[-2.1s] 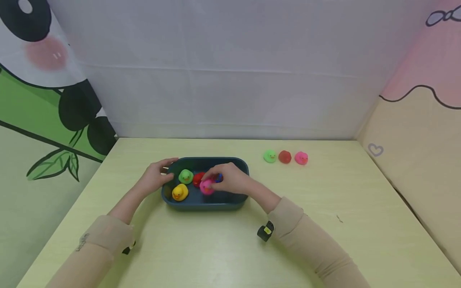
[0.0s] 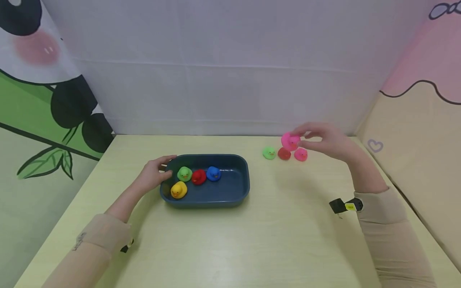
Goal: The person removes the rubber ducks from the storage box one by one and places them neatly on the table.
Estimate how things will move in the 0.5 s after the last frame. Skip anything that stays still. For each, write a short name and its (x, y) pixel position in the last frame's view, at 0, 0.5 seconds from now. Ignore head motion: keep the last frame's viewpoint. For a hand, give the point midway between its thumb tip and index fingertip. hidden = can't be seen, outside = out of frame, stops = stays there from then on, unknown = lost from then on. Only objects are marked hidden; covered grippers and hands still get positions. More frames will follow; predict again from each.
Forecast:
pink rubber duck: (290, 142) (310, 140)
right hand: (287, 141) (306, 139)

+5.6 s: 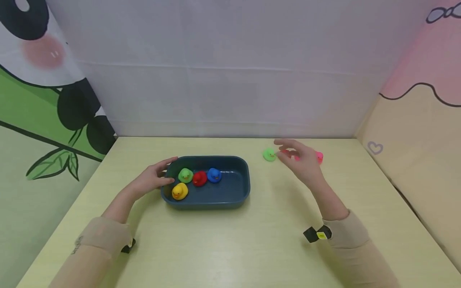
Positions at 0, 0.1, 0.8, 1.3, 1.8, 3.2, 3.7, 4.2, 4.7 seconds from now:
blue rubber duck: (214, 175) (214, 175) (214, 175) (214, 175) (214, 175) (213, 175) (214, 175) (218, 171) (227, 166)
right hand: (269, 148) (266, 148) (236, 160) (218, 166) (210, 166) (207, 172) (208, 171) (211, 167) (220, 161)

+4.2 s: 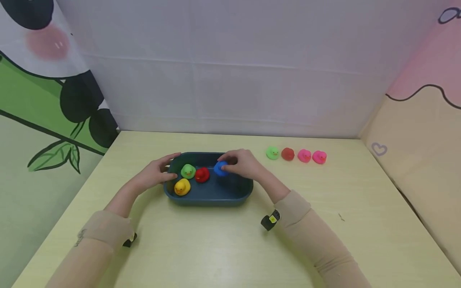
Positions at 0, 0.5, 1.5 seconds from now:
blue rubber duck: (221, 169) (231, 164) (263, 160)
right hand: (214, 164) (224, 159) (258, 157)

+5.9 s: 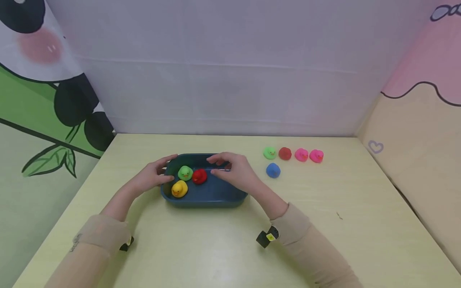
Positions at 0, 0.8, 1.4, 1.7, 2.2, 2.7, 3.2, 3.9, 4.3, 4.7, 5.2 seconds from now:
red rubber duck: (200, 176) (200, 176) (199, 176) (199, 176) (199, 177) (200, 176) (204, 173) (216, 167) (230, 161) (247, 157) (268, 156)
right hand: (204, 166) (194, 165) (191, 171) (192, 172) (191, 174) (192, 173) (197, 169) (209, 164) (224, 158) (242, 155) (263, 155)

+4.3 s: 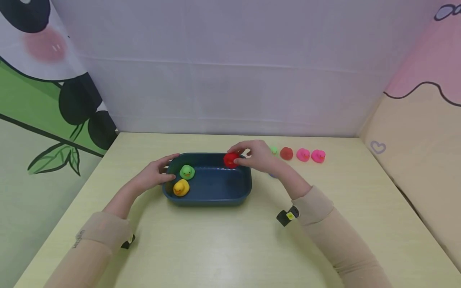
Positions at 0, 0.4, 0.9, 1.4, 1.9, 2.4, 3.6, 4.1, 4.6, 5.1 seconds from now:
red rubber duck: (231, 160) (249, 157) (269, 155) (284, 159) (290, 165) (292, 170) stops
right hand: (225, 157) (243, 154) (265, 154) (280, 157) (286, 164) (288, 168) (286, 167) (281, 163) (270, 156) (253, 153)

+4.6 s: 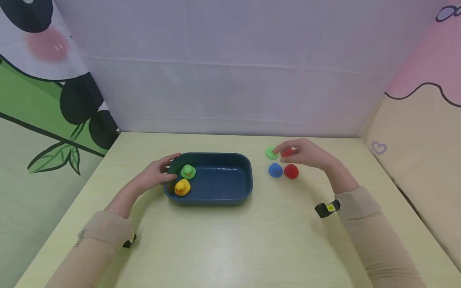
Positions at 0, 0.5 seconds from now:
right hand: (271, 156) (255, 153)

